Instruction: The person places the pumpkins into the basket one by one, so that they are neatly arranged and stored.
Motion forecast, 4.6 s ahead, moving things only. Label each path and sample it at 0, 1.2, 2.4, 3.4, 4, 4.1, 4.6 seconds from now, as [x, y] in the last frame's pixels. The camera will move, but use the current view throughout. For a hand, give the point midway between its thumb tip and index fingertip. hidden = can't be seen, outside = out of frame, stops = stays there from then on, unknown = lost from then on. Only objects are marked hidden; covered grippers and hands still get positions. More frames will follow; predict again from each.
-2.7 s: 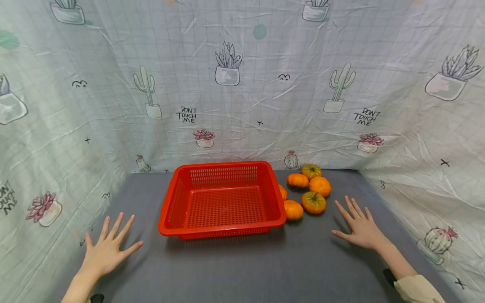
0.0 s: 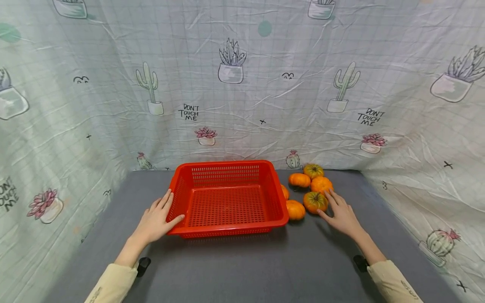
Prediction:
right hand: [320, 202] [316, 201] [312, 205] [312, 206] [313, 206] [313, 206] [307, 202]

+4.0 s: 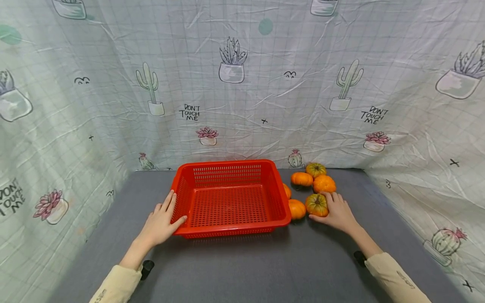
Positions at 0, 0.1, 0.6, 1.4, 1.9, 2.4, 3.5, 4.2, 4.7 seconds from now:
small orange-green pumpkin: [318, 205] [318, 204] [312, 201] [301, 194] [295, 187] [284, 168] [263, 169] [261, 172] [259, 174]
right hand: [315, 206] [315, 206] [310, 202] [297, 195] [291, 188] [281, 168] [259, 169] [257, 171] [255, 173]

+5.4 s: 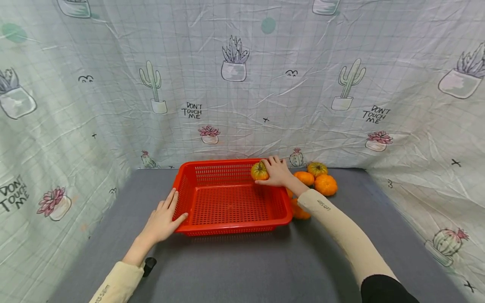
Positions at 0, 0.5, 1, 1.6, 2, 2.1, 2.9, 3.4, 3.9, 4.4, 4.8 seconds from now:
small orange-green pumpkin: [261, 172] [257, 184] [258, 188] stops
right hand: [257, 171] [258, 174] [258, 174] [266, 179] [276, 178] [279, 180] [304, 191] [310, 197] [305, 207] [298, 210] [295, 212]

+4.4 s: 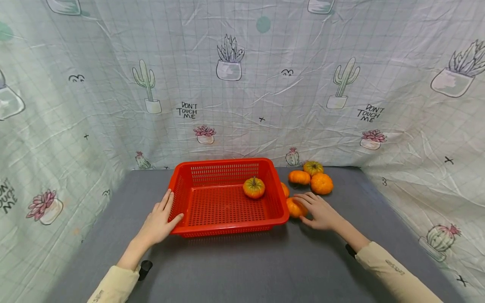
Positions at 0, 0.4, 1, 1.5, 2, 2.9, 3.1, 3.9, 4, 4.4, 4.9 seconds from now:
small orange-green pumpkin: [296, 208] [296, 208] [299, 210] [303, 210] [306, 209] [306, 209] [305, 208] [299, 201] [299, 200] [300, 195] [295, 191]
right hand: [295, 209] [292, 212] [298, 214] [299, 211] [301, 211] [302, 210] [300, 208] [293, 201] [293, 200] [296, 194] [290, 191]

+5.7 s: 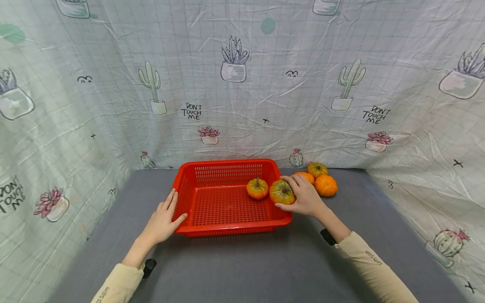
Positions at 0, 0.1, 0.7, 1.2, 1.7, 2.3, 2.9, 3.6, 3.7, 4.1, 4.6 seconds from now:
small orange-green pumpkin: [283, 193] [281, 193] [271, 196] [268, 199] [267, 200] [267, 202] [263, 208] stops
right hand: [277, 192] [275, 192] [266, 195] [264, 199] [263, 200] [261, 202] [262, 204] [270, 199] [275, 198] [286, 197] [304, 193]

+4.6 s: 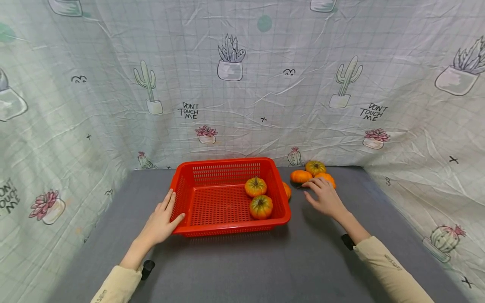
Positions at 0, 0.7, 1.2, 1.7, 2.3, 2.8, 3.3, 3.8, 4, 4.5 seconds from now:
small orange pumpkin: [325, 182] [323, 183] [323, 183] [323, 183] [323, 183] [324, 183] [328, 186] [337, 191] [339, 193] [342, 198]
right hand: [303, 191] [319, 181] [323, 176] [319, 177] [316, 182] [317, 184] [323, 185] [334, 190] [334, 191] [342, 197]

